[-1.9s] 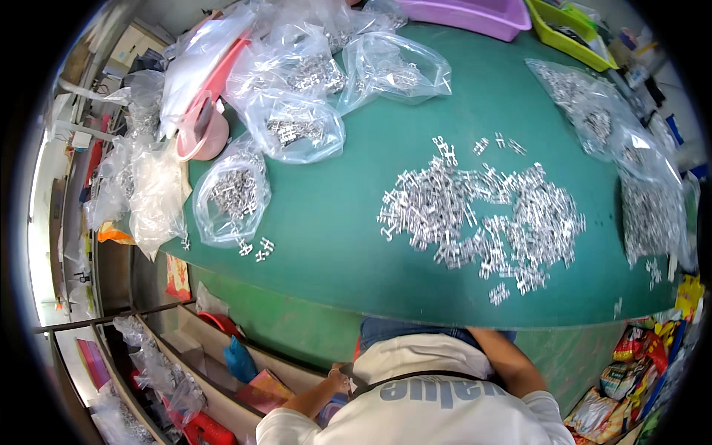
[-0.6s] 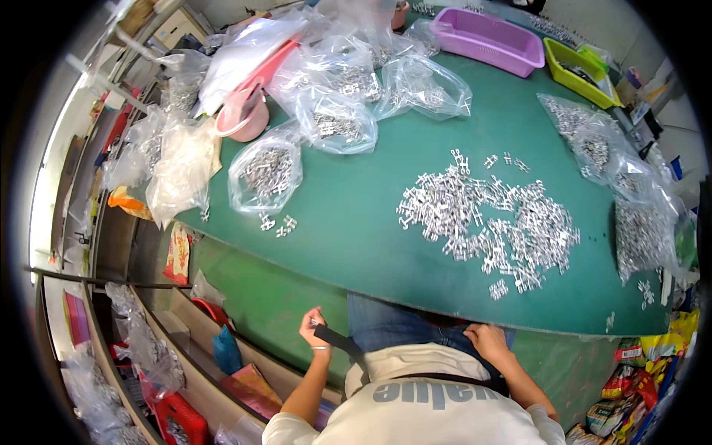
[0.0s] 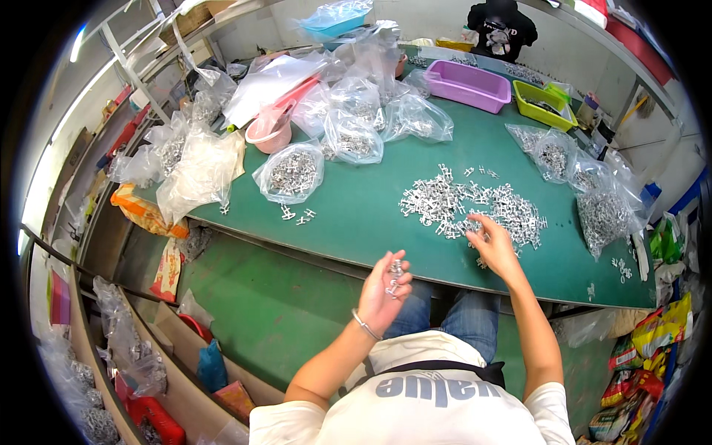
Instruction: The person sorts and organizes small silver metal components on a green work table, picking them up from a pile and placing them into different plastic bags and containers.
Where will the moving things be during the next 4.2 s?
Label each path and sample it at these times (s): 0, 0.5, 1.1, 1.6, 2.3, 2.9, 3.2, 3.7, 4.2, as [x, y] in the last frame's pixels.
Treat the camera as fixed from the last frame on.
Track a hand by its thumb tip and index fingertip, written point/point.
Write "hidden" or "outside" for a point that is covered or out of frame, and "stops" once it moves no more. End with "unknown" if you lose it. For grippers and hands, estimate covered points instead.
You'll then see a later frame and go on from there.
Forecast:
handful of silver metal clasps: [394, 278] [421, 259] [455, 236] [448, 250] [432, 236] [436, 232] [437, 233] [442, 233] [445, 243]
few silver metal clasps: hidden [470, 209] [477, 230] [474, 245] [487, 246] [480, 203] [482, 217] [478, 224] [467, 238]
left hand: [389, 254]/[403, 253] [426, 241]/[435, 238] [469, 232]/[470, 227] [463, 247]/[463, 239] [445, 231]/[445, 225] [439, 232]/[443, 220] [440, 237]/[445, 218] [441, 239]/[447, 218] [438, 226]/[453, 218]
right hand: [470, 236]/[471, 220] [474, 206]/[473, 206] [484, 227]/[477, 226] [469, 249]/[466, 240] [484, 231]/[474, 227] [479, 199]/[473, 204] [496, 195]/[472, 196] [486, 219]/[473, 205] [471, 248]/[452, 210]

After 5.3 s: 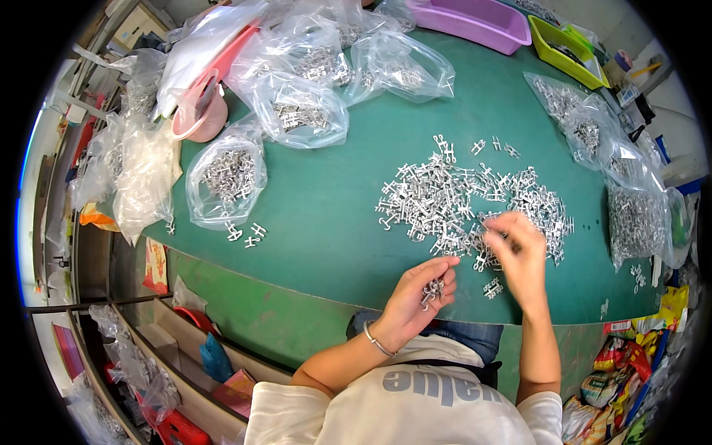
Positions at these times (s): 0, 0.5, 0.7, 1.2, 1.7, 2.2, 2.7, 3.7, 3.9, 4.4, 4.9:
handful of silver metal clasps: [432, 291] [431, 301] [439, 301] [443, 300] [404, 284] [414, 295] [407, 280] [457, 286] [456, 280] [424, 281] [401, 274]
small bunch of silver metal clasps: hidden [501, 226] [490, 245] [478, 270] [504, 268] [482, 283] [519, 281] [502, 273] [502, 271] [477, 277] [451, 258]
left hand: [442, 262]/[459, 258] [448, 270]/[463, 273] [454, 271]/[469, 270] [466, 283]/[474, 282] [425, 274]/[420, 263] [438, 283]/[436, 271] [430, 271]/[427, 259] [485, 282]/[488, 264] [458, 251]/[480, 258] [411, 251]/[442, 251] [380, 244]/[418, 234]
right hand: [484, 243]/[487, 229] [497, 225]/[498, 231] [492, 239]/[490, 249] [487, 260]/[483, 263] [499, 277]/[505, 236] [483, 305]/[478, 251] [522, 282]/[514, 256] [507, 276]/[500, 263] [512, 273]/[502, 261] [474, 282]/[474, 266] [457, 273]/[460, 253]

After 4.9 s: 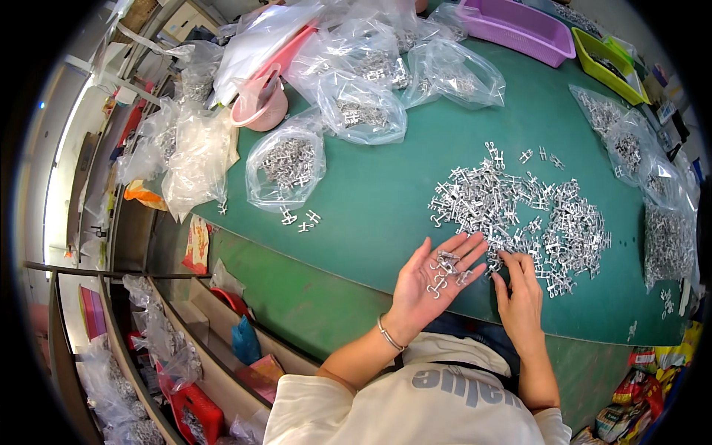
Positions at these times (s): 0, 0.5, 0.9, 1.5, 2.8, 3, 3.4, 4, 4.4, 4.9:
handful of silver metal clasps: [446, 269] [492, 275] [489, 270] [501, 269] hidden hidden hidden hidden hidden hidden
left hand: [430, 238]/[466, 232] [464, 254]/[493, 228] [467, 241]/[488, 219] [491, 239]/[515, 233] [492, 265]/[506, 244] [483, 266]/[496, 251] [475, 247]/[481, 226] [443, 248]/[443, 240] [437, 228]/[439, 218] [429, 226]/[437, 213]
right hand: [498, 275]/[503, 255] [527, 263]/[504, 235] [518, 273]/[514, 250] [499, 289]/[522, 251] [552, 255]/[561, 240] [561, 251]/[567, 248] [537, 239]/[541, 223] [527, 252]/[528, 236] [526, 239]/[527, 242] [541, 246]/[529, 246]

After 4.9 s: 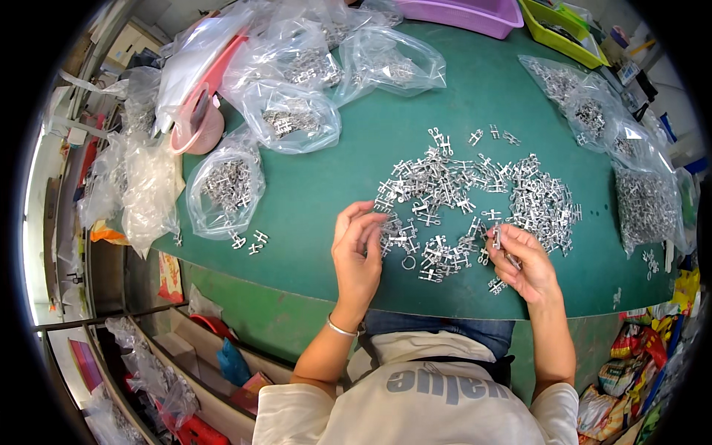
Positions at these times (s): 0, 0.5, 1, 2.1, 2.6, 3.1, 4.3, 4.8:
handful of small silver metal parts: [496, 236] [447, 301] [425, 302] [427, 303] [428, 304] [432, 315] [422, 326] [422, 323]
left hand: [377, 230]/[383, 216] [445, 301]/[460, 290] [431, 309]/[443, 292] [437, 303]/[442, 300] [423, 287]/[443, 282] [436, 296]/[451, 284] [439, 313]/[451, 301] unknown
right hand: [503, 232]/[490, 235] [480, 249]/[478, 235] [452, 258]/[455, 245] [465, 237]/[467, 231] [460, 296]/[459, 290] [466, 297]/[463, 287] unknown

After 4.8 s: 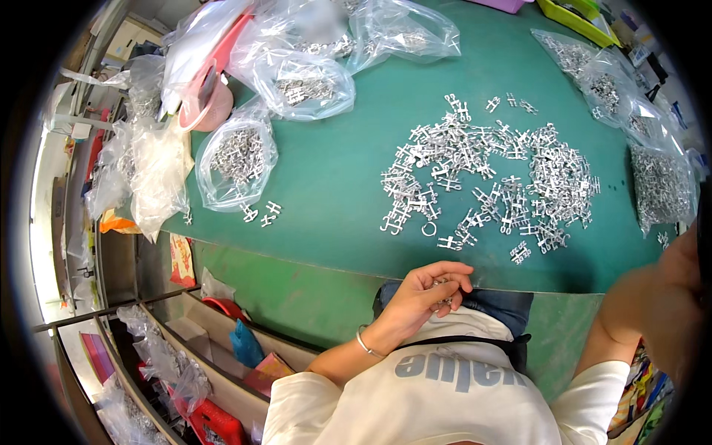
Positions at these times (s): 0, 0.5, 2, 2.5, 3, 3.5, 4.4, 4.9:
handful of small silver metal parts: [443, 294] [443, 292] hidden [329, 230] [441, 266] [441, 260] [448, 252] [443, 254]
silver metal clasp: hidden hidden hidden hidden hidden [476, 159] [516, 160] [437, 20]

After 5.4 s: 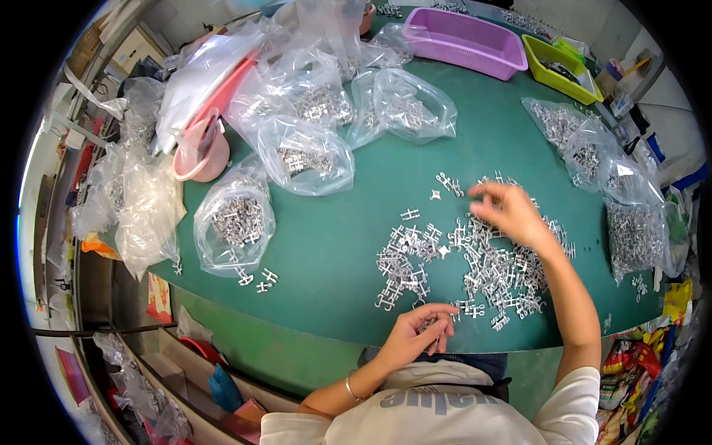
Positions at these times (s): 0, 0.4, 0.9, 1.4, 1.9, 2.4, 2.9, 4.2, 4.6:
right hand: [471, 207]/[472, 194] [518, 250]/[522, 248] [467, 239]/[468, 229] [490, 224]/[486, 217] [509, 223]/[509, 216] [508, 241]/[513, 235] [520, 233]/[521, 232] [511, 246]/[513, 246] [514, 252]/[513, 251]

